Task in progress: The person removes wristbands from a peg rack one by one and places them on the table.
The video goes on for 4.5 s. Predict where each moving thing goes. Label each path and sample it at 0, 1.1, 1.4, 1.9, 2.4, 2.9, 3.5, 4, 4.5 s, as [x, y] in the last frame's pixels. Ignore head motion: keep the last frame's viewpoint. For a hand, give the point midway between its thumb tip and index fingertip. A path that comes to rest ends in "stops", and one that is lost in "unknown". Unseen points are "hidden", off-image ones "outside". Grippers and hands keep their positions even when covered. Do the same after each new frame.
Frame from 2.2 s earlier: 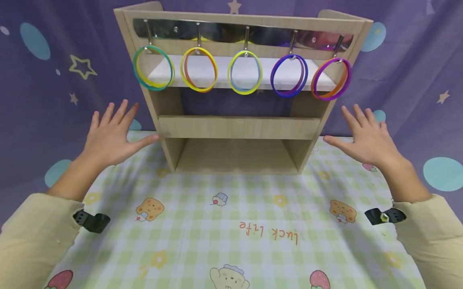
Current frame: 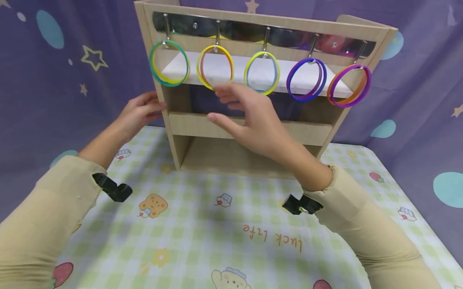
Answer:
teal green wristband: [169, 63] [169, 63] [167, 64] [165, 63] [163, 63] [166, 63] [156, 69] [166, 119] [171, 155]
right hand: [207, 104] [178, 72] [176, 71] [174, 71] [170, 68] [170, 62] [166, 63] [172, 108] [177, 144]

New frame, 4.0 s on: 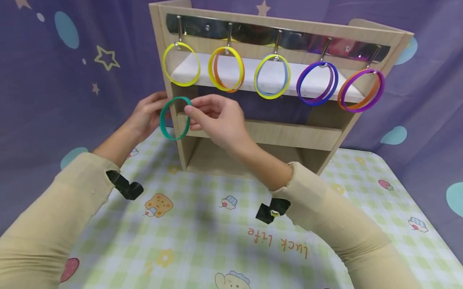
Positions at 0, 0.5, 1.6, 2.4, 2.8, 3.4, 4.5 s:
teal green wristband: [176, 119] [179, 155] [190, 198] stops
right hand: [183, 109] [185, 144] [195, 191] [195, 189] [196, 193] [196, 178] [184, 102]

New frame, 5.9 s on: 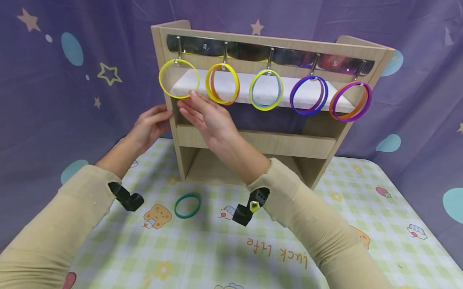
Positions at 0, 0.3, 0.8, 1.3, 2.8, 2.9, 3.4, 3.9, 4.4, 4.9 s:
yellow wristband: [179, 79] [173, 78] [175, 104] [180, 132] [219, 201] [219, 204] [218, 207] [217, 210] stops
right hand: [182, 93] [181, 91] [182, 106] [189, 127] [222, 196] [222, 198] [221, 202] [222, 203] [220, 199] [219, 176]

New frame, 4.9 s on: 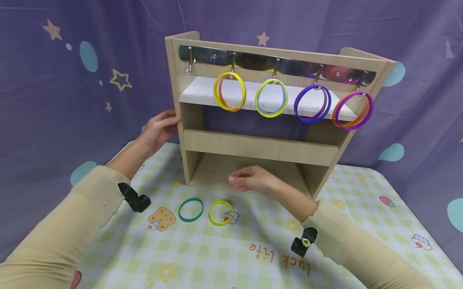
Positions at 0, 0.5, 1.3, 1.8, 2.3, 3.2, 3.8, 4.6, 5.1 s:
yellow wristband: [229, 92] [229, 92] [229, 92] [228, 92] [225, 89] [229, 131] [239, 156] [250, 206] [249, 216]
right hand: [224, 179] [229, 146] [229, 113] [231, 105] [229, 101] [235, 130] [243, 151] [251, 199] [251, 208]

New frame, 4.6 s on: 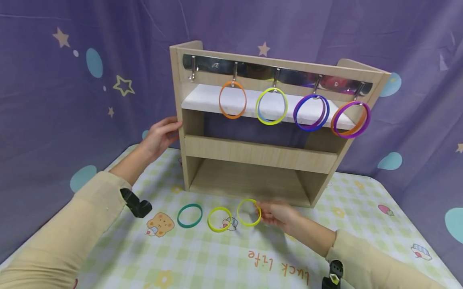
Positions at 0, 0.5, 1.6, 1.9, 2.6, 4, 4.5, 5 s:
yellow wristband: [250, 212] [249, 221] stops
right hand: [250, 205] [250, 213] [247, 201] [242, 191] [233, 154] [234, 101] [234, 98] [239, 89]

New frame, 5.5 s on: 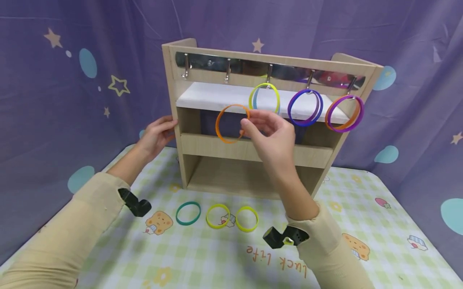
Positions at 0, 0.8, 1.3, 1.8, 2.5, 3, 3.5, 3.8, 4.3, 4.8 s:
orange wristband: [233, 124] [268, 169] [277, 185] [279, 205] [274, 222] stops
right hand: [239, 118] [272, 163] [281, 179] [282, 201] [277, 216] [281, 211] [280, 198] [278, 185] [273, 166] [264, 140]

